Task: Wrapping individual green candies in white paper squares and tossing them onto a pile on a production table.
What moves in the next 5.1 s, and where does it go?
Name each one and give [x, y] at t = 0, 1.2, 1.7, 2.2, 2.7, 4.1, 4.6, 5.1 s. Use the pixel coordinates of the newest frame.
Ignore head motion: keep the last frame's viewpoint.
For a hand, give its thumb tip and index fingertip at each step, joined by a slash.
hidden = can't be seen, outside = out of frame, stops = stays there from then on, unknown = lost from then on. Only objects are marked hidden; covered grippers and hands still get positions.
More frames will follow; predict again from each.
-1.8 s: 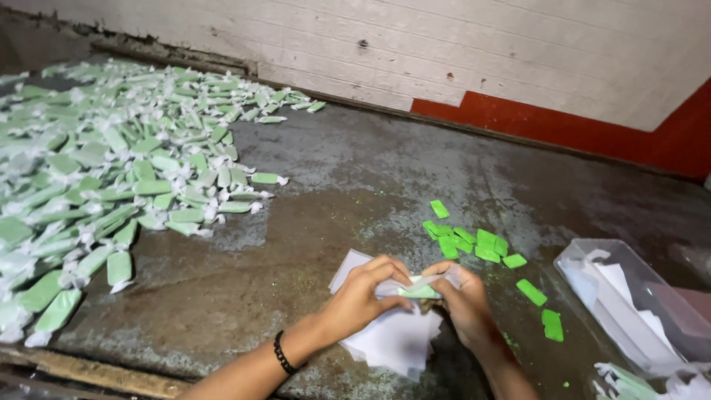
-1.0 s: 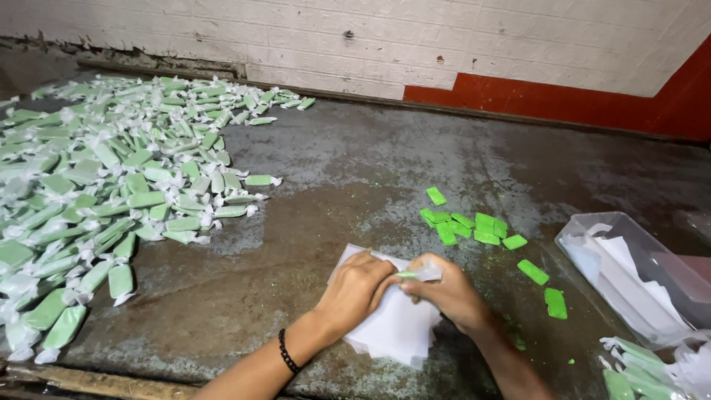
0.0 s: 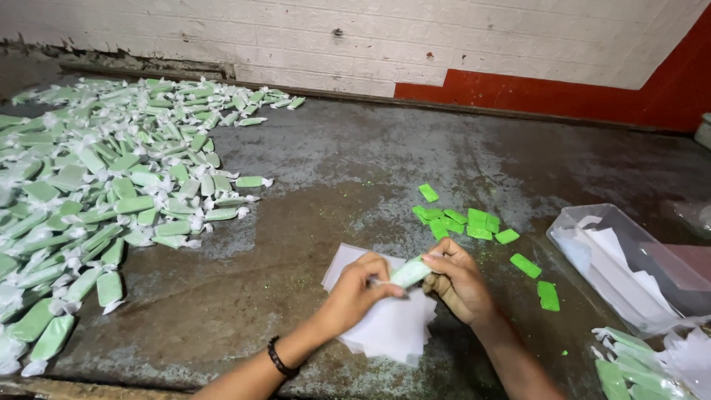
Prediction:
green candy in white wrapper: [410, 272] [391, 257] [390, 259] [389, 259] [378, 246] [228, 228] hidden hidden
green rectangular candy: [526, 266] [526, 266] [526, 266] [526, 266] [526, 266] [526, 266] [499, 261] [413, 254]
white paper square: hidden hidden hidden hidden hidden [362, 267] [370, 251] [367, 249]
left hand: [400, 291]/[384, 292] [376, 251]/[363, 269] [375, 250]/[367, 266] [373, 251]/[365, 267] [363, 243]/[351, 257] [340, 258]/[329, 256] [349, 252]/[337, 236] [355, 248]/[352, 246]
right hand: [424, 259]/[434, 260] [403, 276]/[412, 238] [438, 253]/[425, 250] [417, 269]/[418, 279] [406, 271]/[413, 247] [450, 257]/[455, 229] [493, 269]/[501, 252] [414, 268]/[412, 247]

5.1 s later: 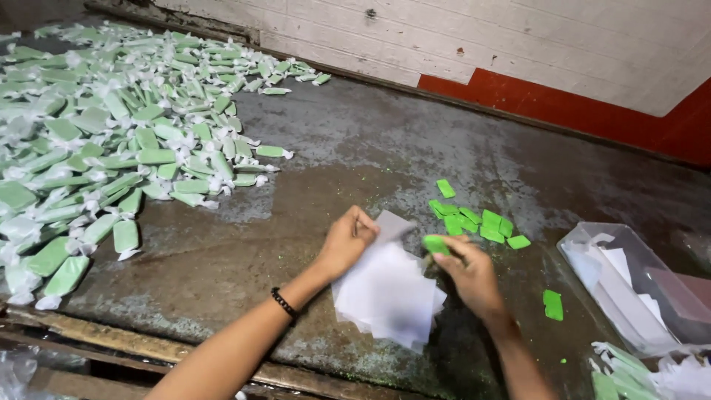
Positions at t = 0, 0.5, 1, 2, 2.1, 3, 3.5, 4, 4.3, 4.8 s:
green rectangular candy: [437, 244] [414, 253] [412, 257] [415, 262] [414, 258] [416, 263] [418, 256] [429, 283] hidden hidden
white paper square: [387, 233] [414, 252] [410, 259] [419, 260] [419, 258] [417, 262] [416, 256] [428, 284] hidden hidden
green rectangular candy: [453, 226] [453, 226] [453, 226] [453, 226] [453, 226] [453, 226] [453, 226] [453, 226] [453, 226] [463, 245]
left hand: [375, 231]/[372, 228] [404, 254]/[398, 227] [403, 261]/[401, 225] [414, 263]/[408, 259] [409, 255]/[400, 252] [414, 271]/[408, 264] [405, 265]/[411, 241] [421, 296]/[415, 298] [369, 208]/[341, 177] [348, 238]/[353, 243]
right hand: [432, 258]/[432, 237] [419, 256]/[438, 235] [424, 257]/[427, 271] [423, 261]/[415, 260] [429, 260]/[413, 253] [424, 262]/[429, 258] [437, 252]/[435, 250] [432, 264]/[442, 262] [435, 242]/[438, 234] [461, 252]/[476, 246]

